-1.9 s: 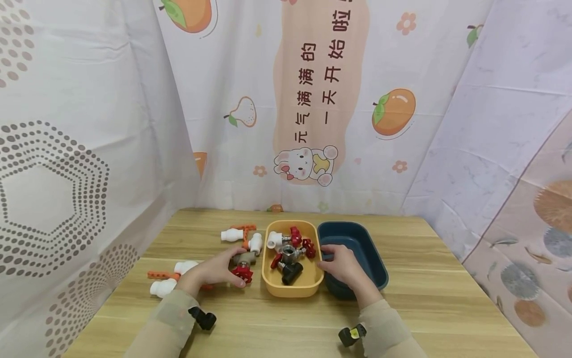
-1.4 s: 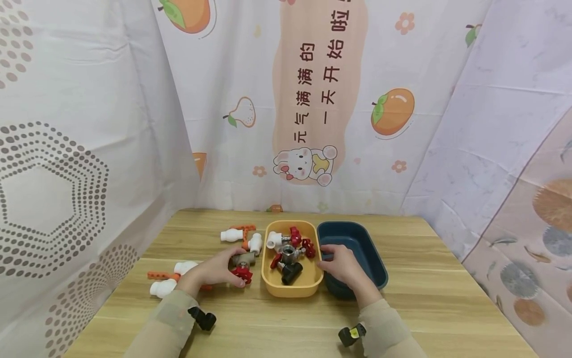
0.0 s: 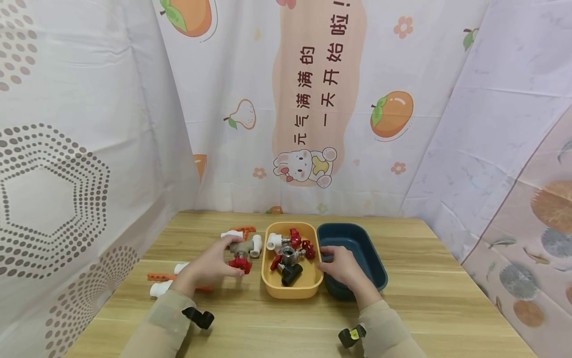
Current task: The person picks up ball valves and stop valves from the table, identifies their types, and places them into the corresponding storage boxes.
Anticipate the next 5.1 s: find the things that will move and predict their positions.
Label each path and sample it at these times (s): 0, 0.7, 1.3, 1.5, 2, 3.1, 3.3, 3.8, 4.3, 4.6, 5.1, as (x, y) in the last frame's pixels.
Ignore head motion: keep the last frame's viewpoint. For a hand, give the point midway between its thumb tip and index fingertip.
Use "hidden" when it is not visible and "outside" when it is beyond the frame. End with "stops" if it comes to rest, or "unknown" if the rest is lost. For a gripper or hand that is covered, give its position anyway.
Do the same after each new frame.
gray stop valve with red handwheel: (240, 256) (243, 253) (257, 248) (262, 248) (274, 247) (292, 255) (295, 256) (298, 258) (303, 270) stops
left hand: (241, 259) (245, 256) (258, 252) (263, 252) (274, 251) (294, 259) (296, 260) (298, 263) (299, 259) (298, 257) (298, 251)

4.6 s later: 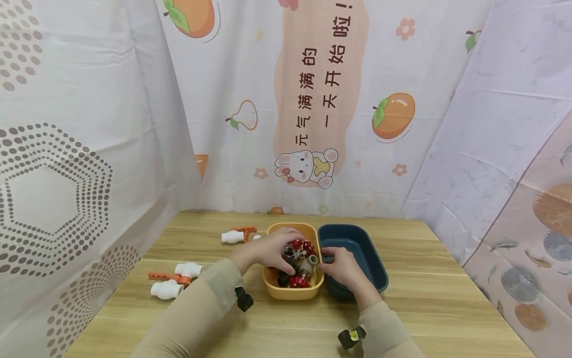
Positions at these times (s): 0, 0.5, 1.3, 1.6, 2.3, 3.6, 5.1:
left hand: (299, 258) (298, 252) (296, 231) (295, 227) (301, 225) (318, 236) (319, 237)
right hand: (317, 261) (317, 261) (327, 244) (335, 237) (362, 231) (379, 250) (376, 254)

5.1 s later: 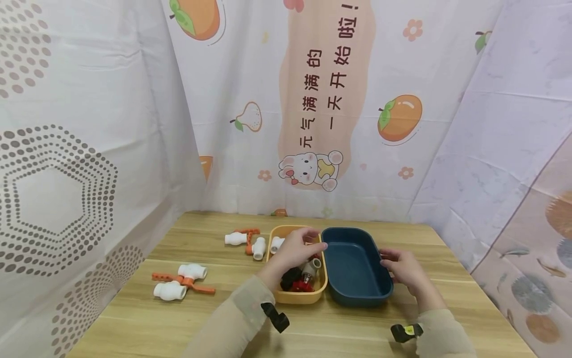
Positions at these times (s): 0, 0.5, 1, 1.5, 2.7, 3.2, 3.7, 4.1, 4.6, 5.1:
left hand: (323, 240) (307, 236) (289, 232) (269, 231) (221, 239) (210, 246) (205, 257) (203, 264) (201, 274) (199, 279)

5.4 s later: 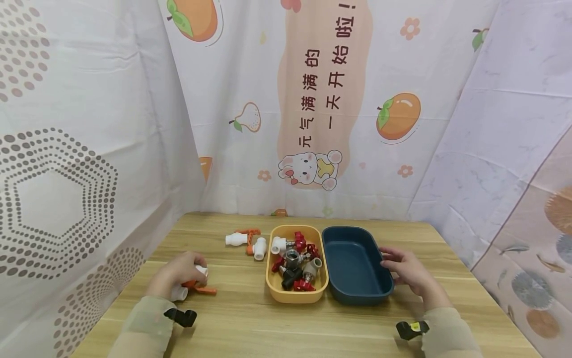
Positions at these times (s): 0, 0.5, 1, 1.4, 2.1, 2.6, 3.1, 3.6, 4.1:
white ball valve with orange lever: (195, 273) (195, 272) (200, 261) (205, 250) (210, 243) (222, 243) (238, 239) (250, 238) (263, 235)
left hand: (200, 280) (200, 279) (205, 263) (209, 249) (214, 243) (227, 243) (246, 239) (256, 238) (269, 235)

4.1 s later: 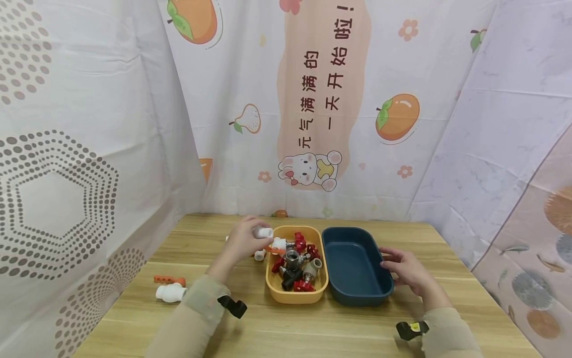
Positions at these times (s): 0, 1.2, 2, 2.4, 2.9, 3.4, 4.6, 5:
white ball valve with orange lever: (263, 236) (292, 235) (309, 235) (321, 235) (336, 238) (344, 244) (342, 255) (342, 255)
left hand: (268, 236) (298, 235) (316, 237) (328, 237) (344, 240) (350, 248) (348, 249) (344, 246)

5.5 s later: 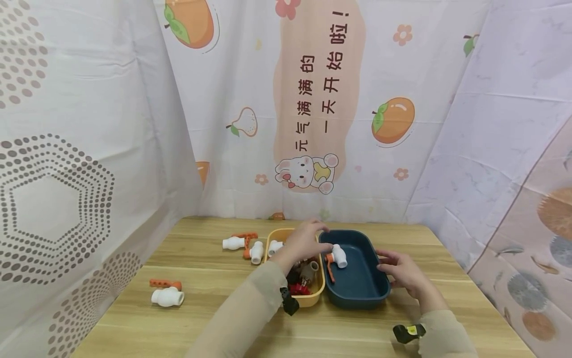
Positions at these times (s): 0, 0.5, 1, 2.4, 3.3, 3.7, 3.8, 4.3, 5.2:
left hand: (331, 241) (318, 233) (295, 231) (229, 243) (193, 265) (184, 272) (182, 274) (175, 282) (174, 275)

